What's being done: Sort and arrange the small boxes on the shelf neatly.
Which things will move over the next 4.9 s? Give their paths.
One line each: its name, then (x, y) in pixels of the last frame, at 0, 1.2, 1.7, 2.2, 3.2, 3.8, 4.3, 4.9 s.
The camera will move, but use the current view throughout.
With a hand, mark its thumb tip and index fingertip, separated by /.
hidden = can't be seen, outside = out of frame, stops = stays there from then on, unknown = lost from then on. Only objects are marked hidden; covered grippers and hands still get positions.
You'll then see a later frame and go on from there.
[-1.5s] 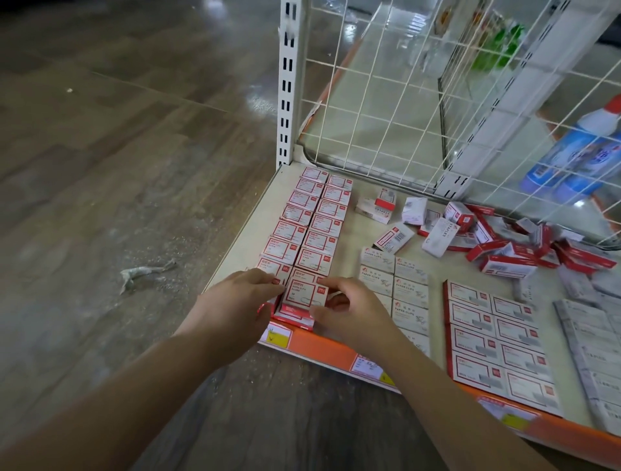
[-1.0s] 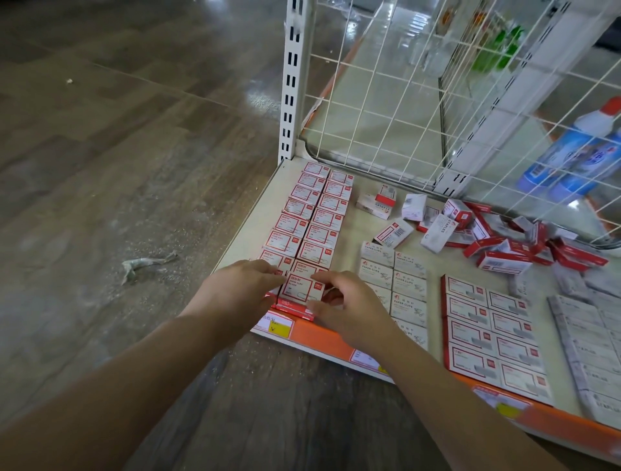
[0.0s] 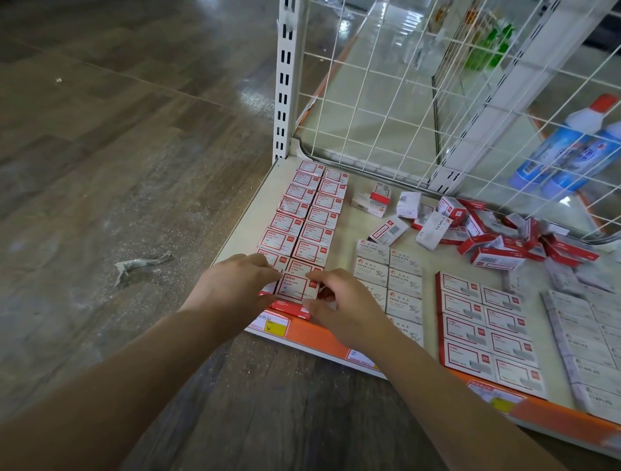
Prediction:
white staples box: (563, 277) (563, 277) (563, 277) (563, 277) (563, 277) (563, 277) (581, 272) outside
left hand: (289, 282)/(296, 255) (340, 277)/(347, 259) (422, 296)/(423, 286) (521, 300)/(514, 289) (572, 297)/(561, 288) (566, 301)/(559, 293) (567, 301)/(561, 294) (597, 298)/(577, 292)
right hand: (304, 290)/(304, 262) (392, 291)/(386, 272) (504, 321)/(490, 307) (601, 320)/(574, 309) (615, 299)/(607, 292) (551, 280)/(568, 281) (571, 276)/(595, 284) outside

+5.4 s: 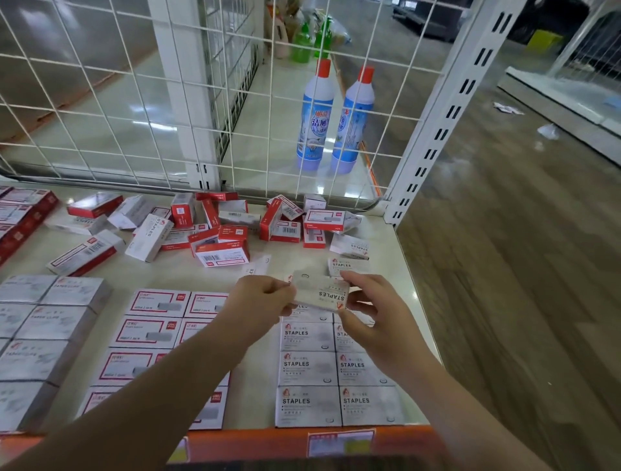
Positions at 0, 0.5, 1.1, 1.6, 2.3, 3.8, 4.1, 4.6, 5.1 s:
white staples box: (319, 290) (318, 298) (329, 287) (318, 288) (311, 291) (303, 254) (300, 255) (310, 257) (310, 257)
left hand: (292, 286)/(299, 293) (293, 290)/(298, 289) (303, 295)/(303, 284) (295, 300)/(304, 292) (286, 295)/(292, 276) (279, 273)/(285, 252) (285, 272)/(287, 247) (297, 259)/(303, 238) (310, 264)/(310, 246)
right hand: (335, 309)/(332, 270) (338, 303)/(330, 279) (339, 285)/(337, 274) (337, 285)/(338, 273) (330, 307)/(326, 272) (325, 258)/(318, 248) (324, 263)/(319, 250) (346, 263)/(337, 250) (344, 270)/(338, 253)

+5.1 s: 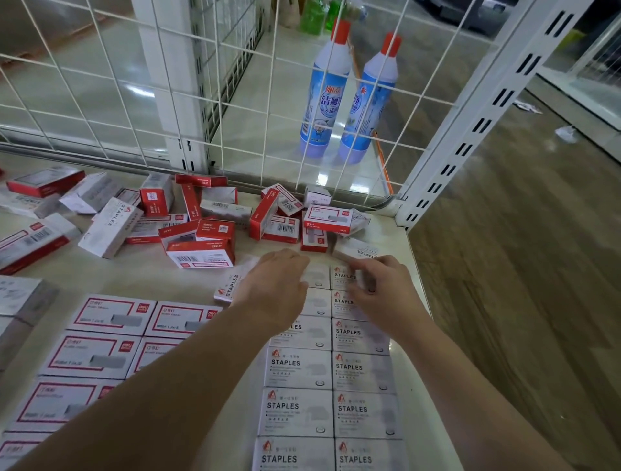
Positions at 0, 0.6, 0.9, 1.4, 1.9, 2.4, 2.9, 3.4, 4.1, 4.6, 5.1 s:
white staples box: (356, 251) (356, 251) (356, 251) (356, 251) (357, 249) (376, 270) (349, 312) (341, 332) (353, 302) (337, 310) (333, 314)
left hand: (307, 272)/(309, 249) (309, 272)/(313, 245) (326, 276)/(341, 255) (350, 276)/(347, 269) (344, 284)/(346, 270) (329, 299)/(332, 280) (310, 302)/(316, 327) (311, 305)/(316, 315) (324, 325)/(332, 323) (302, 311)/(314, 303) (300, 316)/(308, 296)
right hand: (347, 282)/(342, 260) (348, 283)/(343, 264) (370, 269)/(368, 250) (367, 254)/(378, 236) (367, 250)/(374, 242) (380, 280)/(393, 269) (357, 336)/(370, 307) (369, 319)/(361, 295) (376, 291)/(383, 264) (351, 327)/(354, 282) (351, 329)/(350, 283)

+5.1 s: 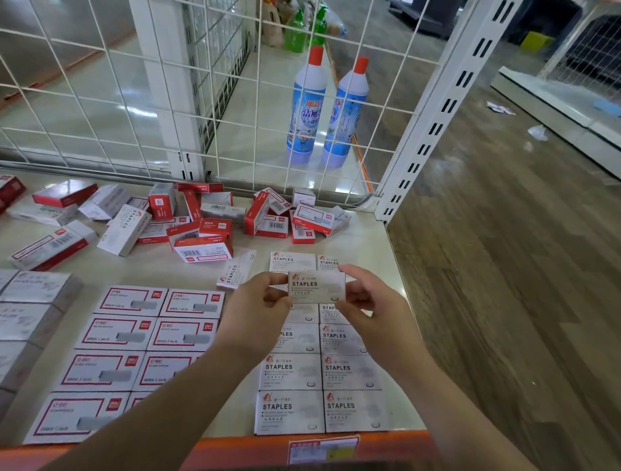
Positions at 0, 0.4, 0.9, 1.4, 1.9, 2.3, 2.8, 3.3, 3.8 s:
white staples box: (316, 287) (324, 287) (351, 246) (344, 240) (337, 245) (334, 246) stops
left hand: (291, 294)/(296, 276) (296, 290)/(303, 274) (307, 270)/(311, 250) (318, 268)/(328, 247) (319, 267)/(327, 256) (319, 264)/(329, 252) (321, 266)/(329, 255) (296, 255)/(300, 248) (293, 259)/(294, 259)
right hand: (334, 302)/(331, 264) (342, 305)/(338, 273) (366, 261)/(363, 237) (363, 246)/(358, 230) (356, 249)/(349, 241) (357, 251)/(348, 235) (356, 254)/(347, 235) (344, 234)/(343, 208) (326, 227)/(324, 223)

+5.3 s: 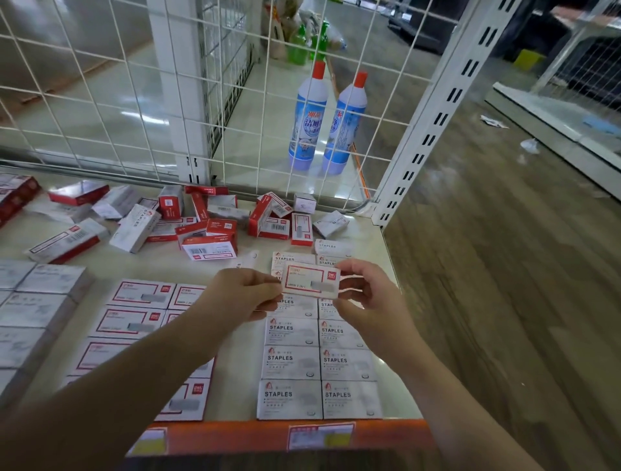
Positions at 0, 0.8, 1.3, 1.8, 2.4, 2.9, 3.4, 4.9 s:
red and white staple box: (311, 281) (300, 289) (282, 286) (219, 270) (183, 266) (158, 268) stops
left hand: (279, 284)/(283, 286) (271, 293)/(275, 289) (248, 291)/(255, 287) (160, 287)/(170, 273) (138, 294)/(148, 263) (138, 284)/(153, 264) (139, 285)/(152, 271) (201, 291)/(216, 274)
right hand: (328, 299)/(330, 266) (316, 312)/(320, 275) (299, 304)/(301, 272) (235, 281)/(240, 259) (196, 274)/(199, 252) (175, 273)/(173, 257) (172, 276)/(168, 252) (247, 272)/(244, 252)

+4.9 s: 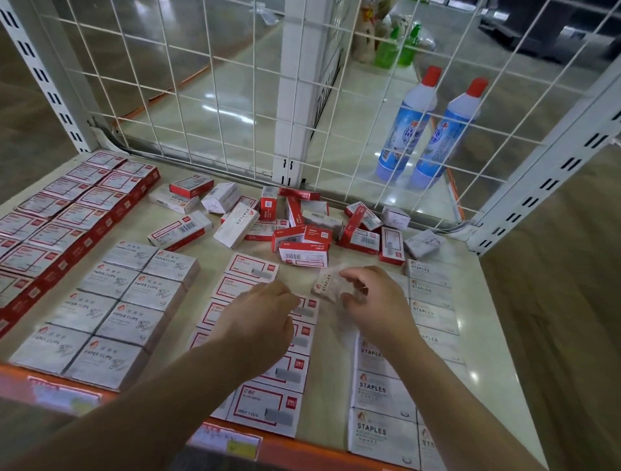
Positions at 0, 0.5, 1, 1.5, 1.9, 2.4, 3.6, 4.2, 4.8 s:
white staples box: (332, 284) (332, 281) (342, 280) (378, 296) (390, 319) (394, 343) (398, 316) (400, 311) (409, 266)
left hand: (298, 300)/(310, 284) (302, 301)/(311, 288) (305, 304)/(313, 283) (325, 298)/(328, 278) (369, 308)/(373, 308) (379, 326)/(385, 322) (364, 315)/(371, 309) (364, 304)/(374, 302) (366, 279)/(366, 257)
right hand: (340, 287)/(337, 264) (320, 298)/(338, 252) (329, 293)/(346, 252) (367, 318)/(386, 256) (378, 346)/(400, 277) (410, 325)/(401, 306) (409, 330)/(415, 302) (413, 329)/(418, 300) (418, 275)/(420, 266)

